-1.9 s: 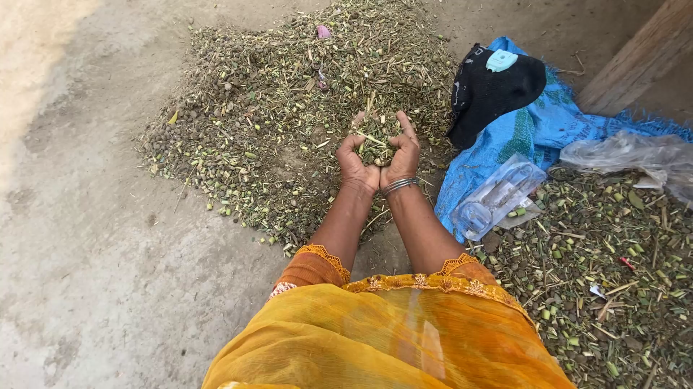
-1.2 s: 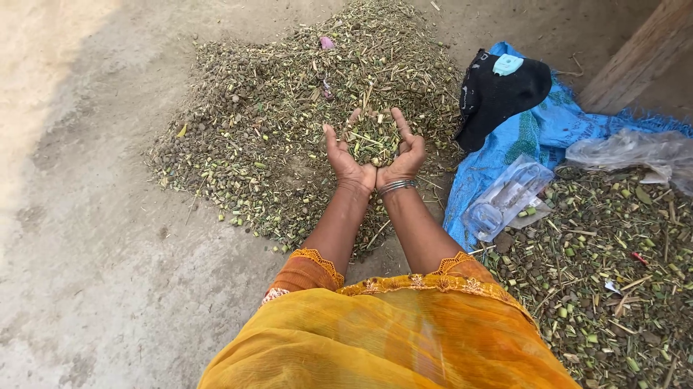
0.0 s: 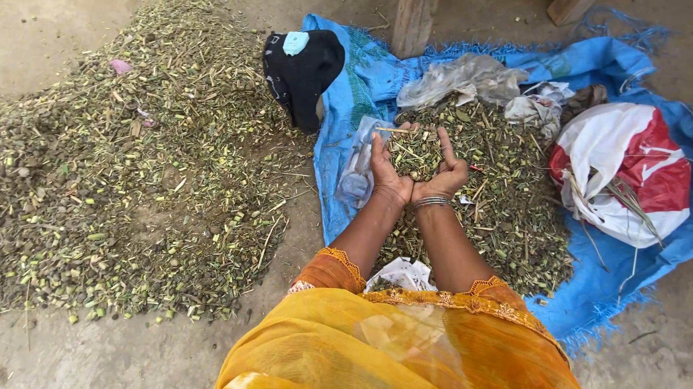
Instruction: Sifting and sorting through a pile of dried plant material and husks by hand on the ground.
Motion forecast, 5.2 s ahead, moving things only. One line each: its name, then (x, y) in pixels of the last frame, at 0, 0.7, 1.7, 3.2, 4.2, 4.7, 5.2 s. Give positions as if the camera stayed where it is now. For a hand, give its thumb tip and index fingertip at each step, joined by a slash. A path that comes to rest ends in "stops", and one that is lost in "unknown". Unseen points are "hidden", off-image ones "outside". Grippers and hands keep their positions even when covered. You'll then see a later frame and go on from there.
handful of dried plant bits and husks: (416, 152) (519, 179) hidden hidden hidden hidden hidden
left hand: (373, 132)/(408, 125) (496, 145)/(498, 154) (505, 208)/(525, 189) (464, 198)/(483, 179) (326, 176)/(328, 154) (247, 181)/(239, 159) (212, 164)/(196, 139)
right hand: (454, 154)/(439, 124) (555, 180)/(546, 155) (504, 211)/(529, 183) (479, 199)/(483, 167) (335, 173)/(323, 148) (255, 177)/(236, 152) (218, 161)/(209, 127)

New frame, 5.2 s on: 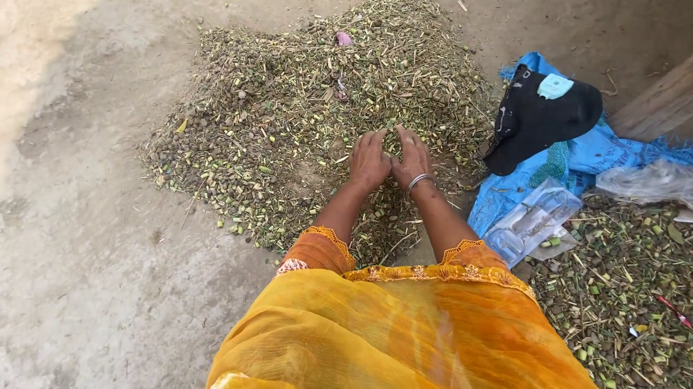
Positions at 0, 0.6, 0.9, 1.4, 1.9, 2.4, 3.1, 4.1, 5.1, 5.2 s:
handful of dried plant bits and husks: hidden hidden hidden hidden hidden (377, 153) (380, 155) (398, 171) (402, 175) (405, 175)
left hand: (385, 158)/(383, 130) (375, 124)/(373, 85) (374, 132)/(376, 99) (368, 157)/(380, 143) (366, 156)/(367, 133) (366, 161)/(369, 140) (360, 138)/(371, 141) (393, 176)/(379, 152) (395, 157)/(388, 150) (403, 165)/(385, 151)
right hand: (392, 158)/(401, 125) (384, 128)/(390, 87) (380, 136)/(382, 99) (403, 156)/(389, 141) (417, 152)/(427, 123) (391, 164)/(380, 141) (402, 140)/(392, 133) (417, 173)/(414, 146) (415, 171)/(417, 145) (425, 169)/(418, 145)

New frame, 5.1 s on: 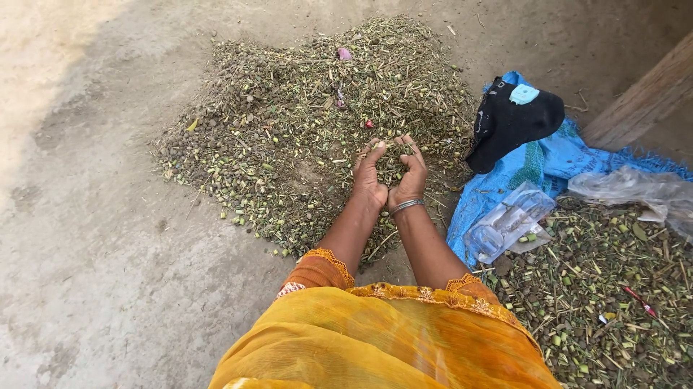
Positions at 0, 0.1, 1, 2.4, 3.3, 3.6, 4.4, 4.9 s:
left hand: (384, 145)/(378, 140) (391, 153)/(375, 142) (367, 134)/(387, 132) (399, 143)/(384, 134) (407, 155)/(391, 136) (382, 145)/(387, 132) (386, 140)/(387, 125) (386, 141)/(390, 123)
right hand: (403, 158)/(404, 136) (411, 155)/(406, 134) (395, 151)/(410, 137) (425, 148)/(415, 130) (432, 144)/(412, 128) (433, 151)/(416, 130) (412, 150)/(419, 132) (412, 157)/(420, 129)

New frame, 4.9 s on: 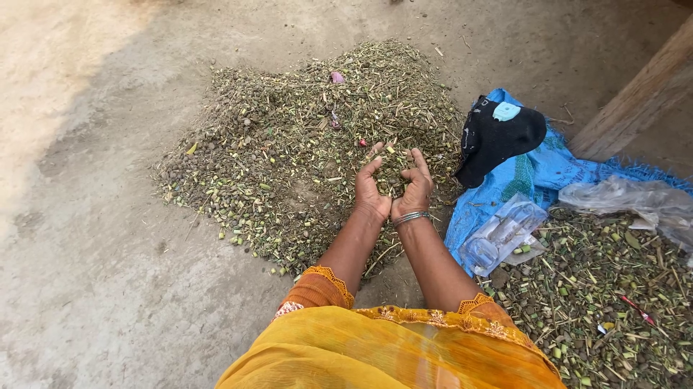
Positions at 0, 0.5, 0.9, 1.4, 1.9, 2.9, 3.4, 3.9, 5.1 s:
left hand: (380, 159)/(383, 142) (356, 148)/(381, 141) (372, 147)/(383, 140) (379, 164)/(382, 139) (366, 148)/(387, 139) (389, 161)/(382, 141) (353, 146)/(381, 141) (355, 152)/(380, 141) (360, 148)/(382, 134)
right hand: (405, 173)/(412, 146) (386, 176)/(405, 142) (390, 165)/(404, 140) (411, 164)/(411, 142) (398, 158)/(413, 144) (437, 145)/(401, 136) (377, 159)/(400, 136) (391, 155)/(397, 135) (405, 156)/(410, 136)

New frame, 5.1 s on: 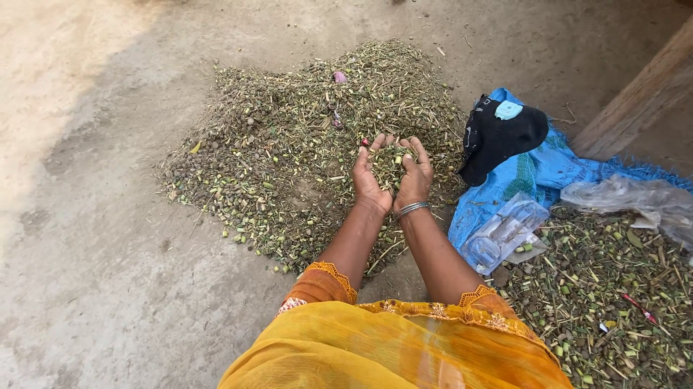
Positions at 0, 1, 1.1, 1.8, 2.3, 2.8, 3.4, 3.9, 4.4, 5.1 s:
left hand: (361, 148)/(384, 134) (363, 147)/(382, 135) (364, 144)/(382, 135) (368, 150)/(381, 133) (362, 145)/(380, 135) (368, 143)/(381, 134) (380, 165)/(382, 131) (390, 155)/(385, 136) (366, 146)/(380, 130) (386, 150)/(379, 134)
right hand: (406, 156)/(411, 136) (400, 158)/(409, 134) (395, 162)/(409, 133) (409, 162)/(408, 133) (392, 163)/(408, 133) (400, 162)/(408, 134) (399, 160)/(407, 132) (405, 147)/(408, 136) (404, 153)/(406, 132) (393, 151)/(403, 132)

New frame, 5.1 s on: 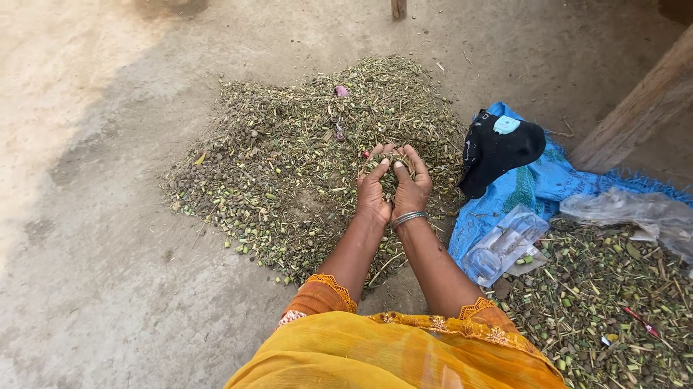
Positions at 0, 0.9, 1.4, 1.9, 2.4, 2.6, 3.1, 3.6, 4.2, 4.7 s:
handful of dried plant bits and husks: (390, 172) (408, 182) (403, 179) (452, 199) (555, 236) (602, 261) (678, 299) hidden hidden hidden
left hand: (389, 162)/(382, 147) (369, 151)/(388, 145) (363, 164)/(390, 153) (406, 175)/(443, 169) (506, 199)/(547, 204) (553, 218)/(597, 226) (630, 247)/(673, 264) outside/(682, 276) (639, 318)/(670, 292) (629, 295)/(665, 277)
right hand: (396, 164)/(406, 145) (420, 173)/(411, 159) (411, 166)/(415, 152) (485, 195)/(469, 172) (599, 247)/(584, 214) (653, 275)/(637, 240) outside outside (652, 321)/(675, 296) (663, 328)/outside

